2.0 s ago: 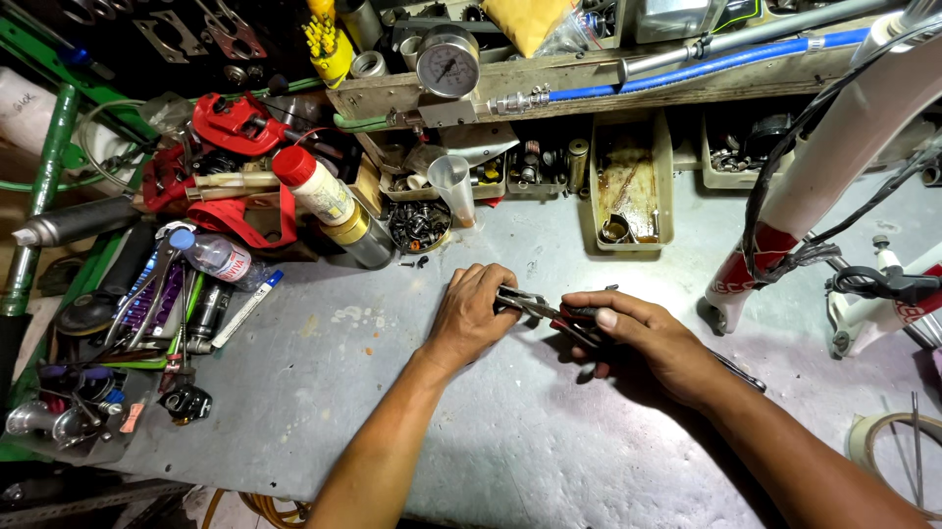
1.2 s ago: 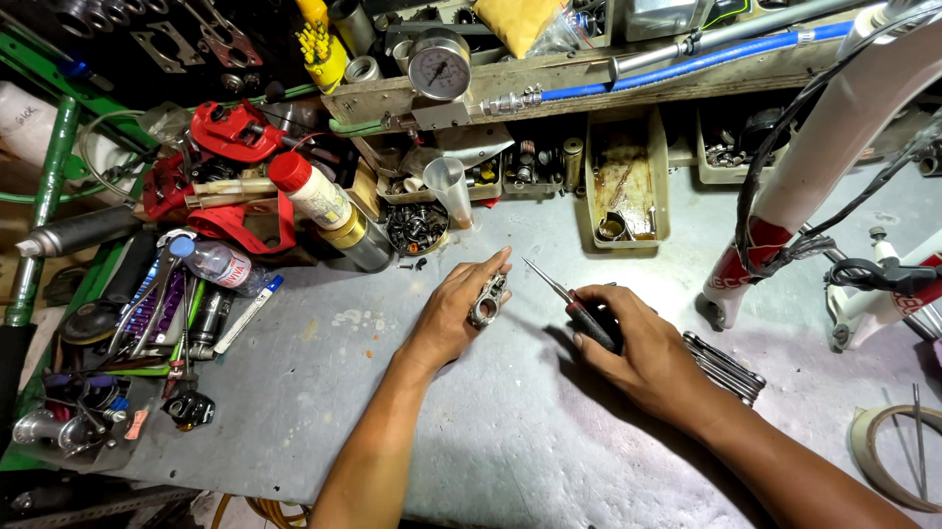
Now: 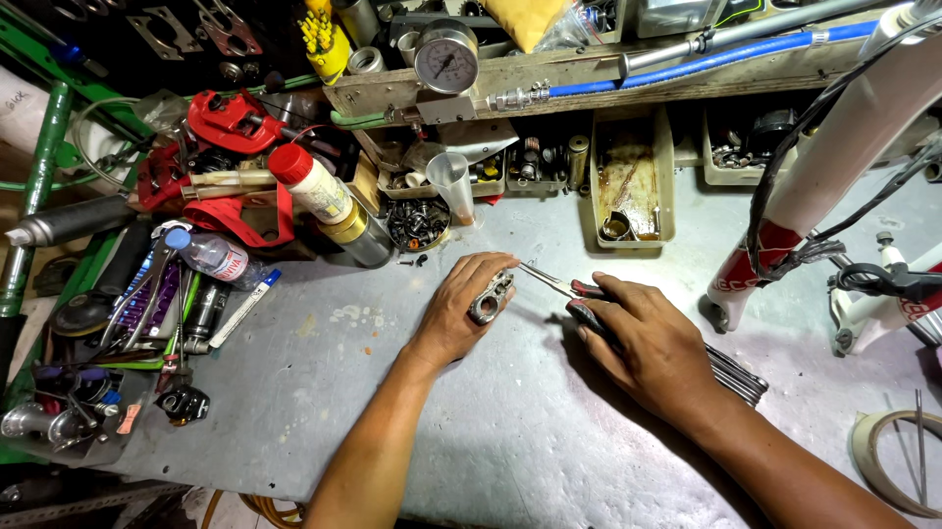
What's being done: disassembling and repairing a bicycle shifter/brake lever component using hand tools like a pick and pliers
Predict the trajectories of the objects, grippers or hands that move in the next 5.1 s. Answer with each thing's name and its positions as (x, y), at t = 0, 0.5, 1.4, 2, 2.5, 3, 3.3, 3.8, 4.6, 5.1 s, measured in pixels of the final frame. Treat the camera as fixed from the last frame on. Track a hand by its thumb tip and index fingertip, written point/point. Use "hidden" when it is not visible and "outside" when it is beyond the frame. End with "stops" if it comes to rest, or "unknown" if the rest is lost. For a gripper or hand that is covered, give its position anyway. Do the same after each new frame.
silver brake lever body: (492, 297) (495, 301) (493, 298) (497, 302) (497, 299) (498, 300) (508, 316) outside outside outside
red and black needle-nose pliers: (578, 295) (578, 297) (574, 299) (573, 301) (576, 300) (574, 300) (576, 301) outside outside outside
left hand: (513, 294)/(519, 266) (513, 295)/(512, 270) (518, 294)/(518, 263) (518, 297)/(514, 272) (513, 302)/(505, 267) (518, 295)/(504, 271) (526, 314)/(503, 295) outside outside outside
right hand: (585, 327)/(582, 303) (587, 330)/(587, 304) (583, 331)/(581, 305) (583, 333)/(582, 308) (584, 331)/(587, 310) (582, 330)/(583, 307) (586, 340)/(585, 313) outside outside outside

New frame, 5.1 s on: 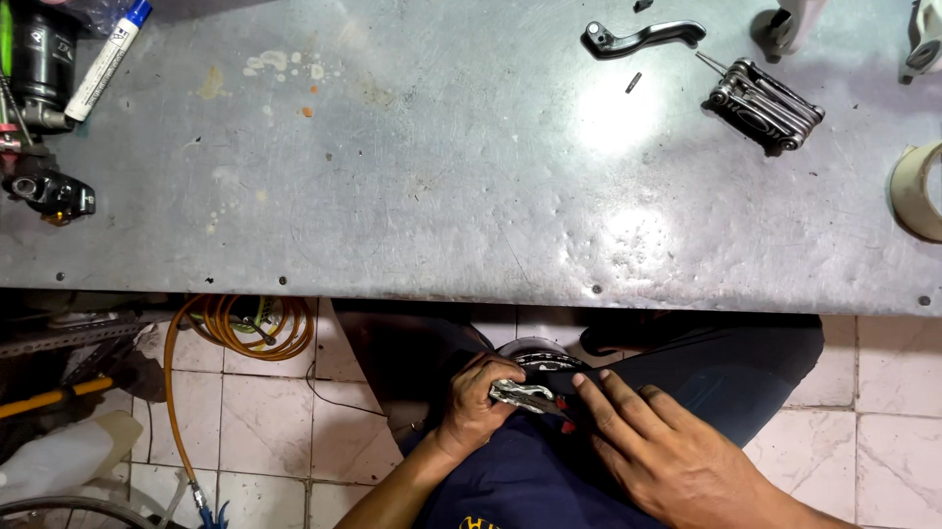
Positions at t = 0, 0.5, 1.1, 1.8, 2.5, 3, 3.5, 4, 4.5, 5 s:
silver brake lever body: (518, 394) (512, 390) (512, 392) (511, 391) (516, 335) (539, 171) (539, 102) (540, 103) (546, 101) (491, 59)
red and black needle-nose pliers: (562, 410) (546, 396) (540, 398) (541, 395) (619, 442) (638, 186) (618, 44) (603, 64) (591, 73) (634, 57)
folding multi-tool: (764, 104) (764, 104) (764, 104) (764, 104) (764, 104) (764, 104) (764, 104) (764, 104) (764, 104) (791, 91)
left hand: (522, 389)/(520, 380) (508, 387)/(523, 375) (526, 385)/(523, 378) (517, 387)/(521, 378) (522, 326)/(513, 320) (530, 174)/(522, 161) (533, 105)/(523, 87) (525, 101)/(524, 84) (533, 99)/(523, 84) (476, 58)/(466, 42)
right hand: (595, 455)/(588, 418) (569, 464)/(554, 405) (567, 469)/(548, 406) (560, 466)/(545, 402) (593, 438)/(603, 369) (659, 184)/(630, 170) (611, 89)/(641, 97) (604, 102)/(603, 48) (625, 103)/(609, 57) (622, 99)/(635, 53)

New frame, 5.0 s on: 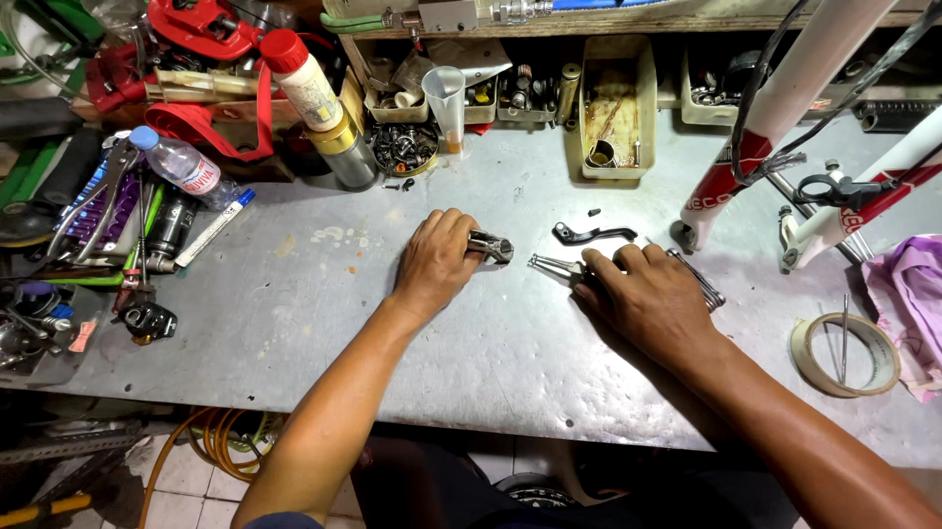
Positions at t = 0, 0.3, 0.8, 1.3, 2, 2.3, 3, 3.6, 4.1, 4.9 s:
silver brake lever body: (489, 247) (488, 243) (496, 267) (504, 277) (521, 246) (488, 239) (485, 248) (534, 261) (544, 275) (525, 250)
red and black needle-nose pliers: (577, 270) (574, 264) (564, 253) (652, 278) stops
small metal push rod: hidden hidden hidden hidden (523, 287) (509, 290) (535, 255) hidden hidden (551, 260)
left hand: (478, 245)/(471, 236) (478, 246)/(471, 232) (503, 262)/(491, 242) (505, 266)/(498, 250) (529, 214)/(535, 192) (471, 196)/(487, 177) (483, 194)/(491, 186) (553, 263)/(559, 244) (556, 272)/(557, 268) (544, 251)/(544, 233)
right hand: (580, 284)/(586, 255) (584, 283)/(587, 258) (562, 284)/(562, 253) (517, 301)/(526, 273) (543, 291)/(553, 279) (559, 276)/(556, 253) (546, 270)/(561, 266) (540, 277)/(550, 267) (546, 267)/(548, 249) (547, 272)/(552, 257)

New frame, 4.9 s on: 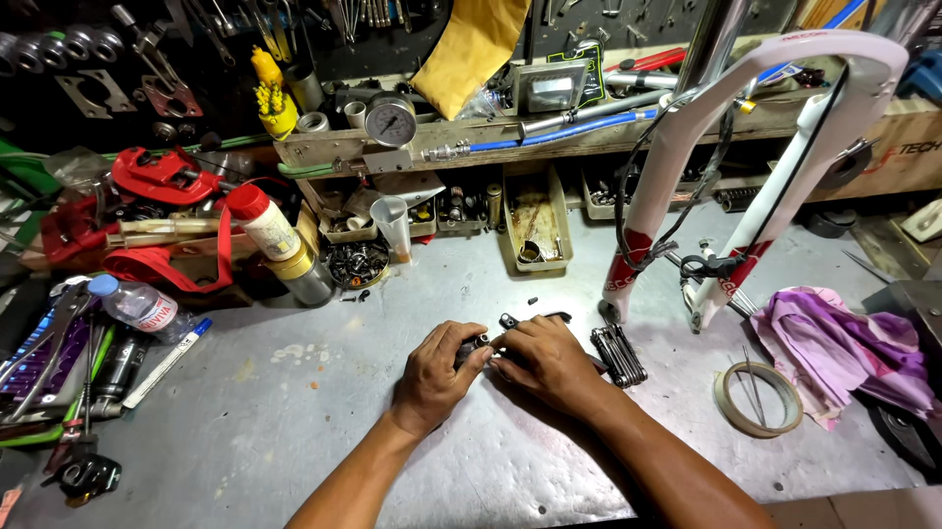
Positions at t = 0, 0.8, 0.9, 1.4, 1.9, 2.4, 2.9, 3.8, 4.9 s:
left hand: (488, 347)/(485, 331) (490, 356)/(484, 335) (491, 356)/(483, 334) (490, 362)/(482, 339) (487, 359)/(479, 339) (482, 351)/(475, 333) (490, 353)/(480, 334) (484, 355)/(479, 331) (496, 361)/(499, 346)

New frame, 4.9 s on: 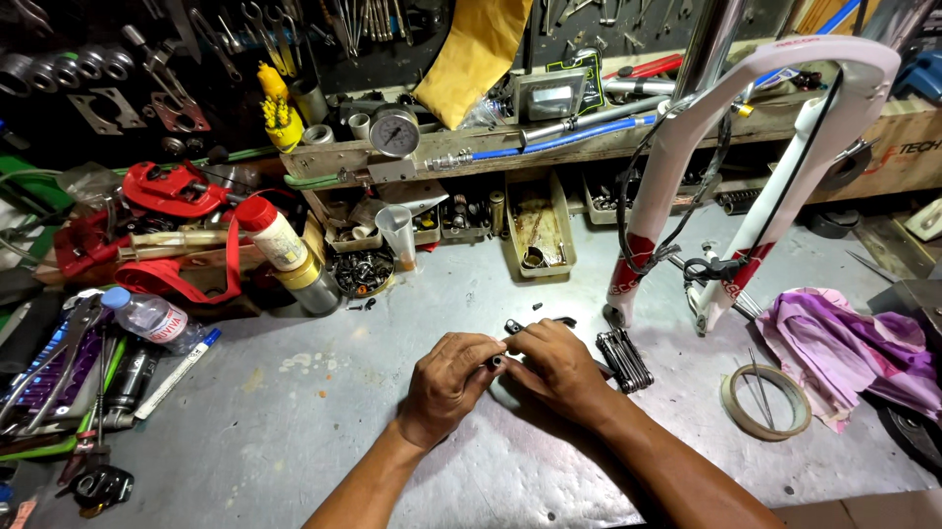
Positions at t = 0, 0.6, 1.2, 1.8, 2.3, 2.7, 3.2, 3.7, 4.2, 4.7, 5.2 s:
silver brake lever body: (492, 361) (473, 345) (471, 350) (462, 332) (457, 337) (458, 333) (464, 335) (457, 337) stops
yellow padded envelope: (474, 57) (474, 57) (474, 57) (474, 57) (474, 57) (474, 57) (466, 55) (412, 62) (425, 79) (426, 76) (448, 66)
left hand: (502, 365)/(505, 350) (486, 352)/(484, 326) (487, 353)/(481, 323) (475, 348)/(465, 316) (469, 336)/(461, 323) (468, 333)/(458, 326) (471, 340)/(465, 329) (469, 342)/(461, 332) stops
right hand: (503, 361)/(504, 351) (495, 365)/(499, 357) (495, 364)/(496, 358) (500, 351)/(497, 343) (490, 349)/(488, 344) (473, 225)/(473, 223) (505, 25)/outside (416, 58)/(436, 70) (429, 114)/(428, 104) (437, 31)/(453, 40) (530, 11)/(564, 18)

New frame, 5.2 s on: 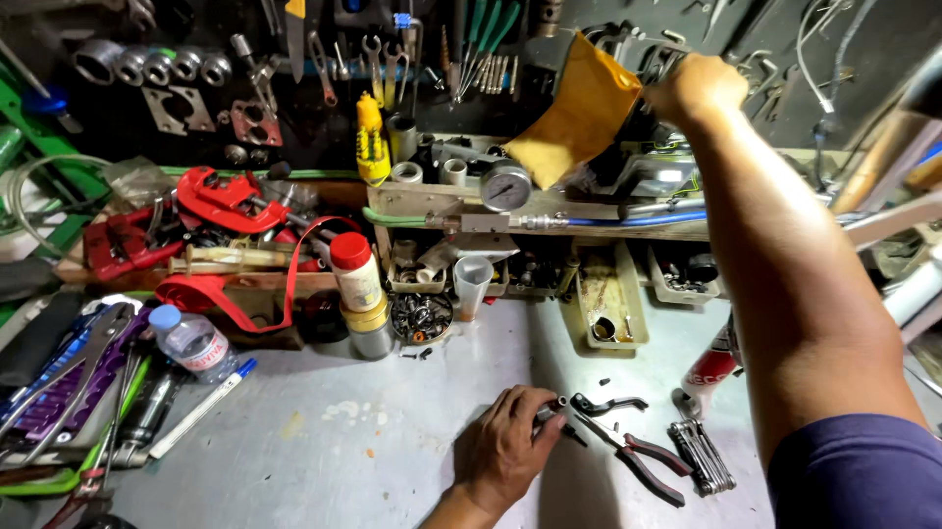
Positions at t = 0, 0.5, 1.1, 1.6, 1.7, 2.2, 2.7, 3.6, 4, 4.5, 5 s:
silver brake lever body: (549, 411) (555, 416) (557, 413) (573, 430) (583, 439) (590, 450) (590, 443) stops
thin metal pick: hidden hidden hidden (657, 245) (647, 341) (619, 434) (611, 425) (617, 442) (635, 449) (632, 447) (629, 444)
left hand: (561, 416)/(550, 399) (567, 425)/(560, 406) (565, 424)/(556, 405) (585, 434)/(581, 416) (589, 434)/(591, 425) (605, 451)/(603, 431) (594, 447)/(604, 434) (596, 437)/(604, 432) stops
right hand: (649, 89)/(679, 101) (660, 93)/(691, 95) (659, 92)/(693, 112) (659, 250)/(657, 228) (645, 353)/(651, 322) (643, 440)/(636, 424) (617, 430)/(619, 407) (625, 444)/(615, 444) (644, 460)/(639, 469) (643, 462)/(633, 464) (634, 460)/(626, 460)

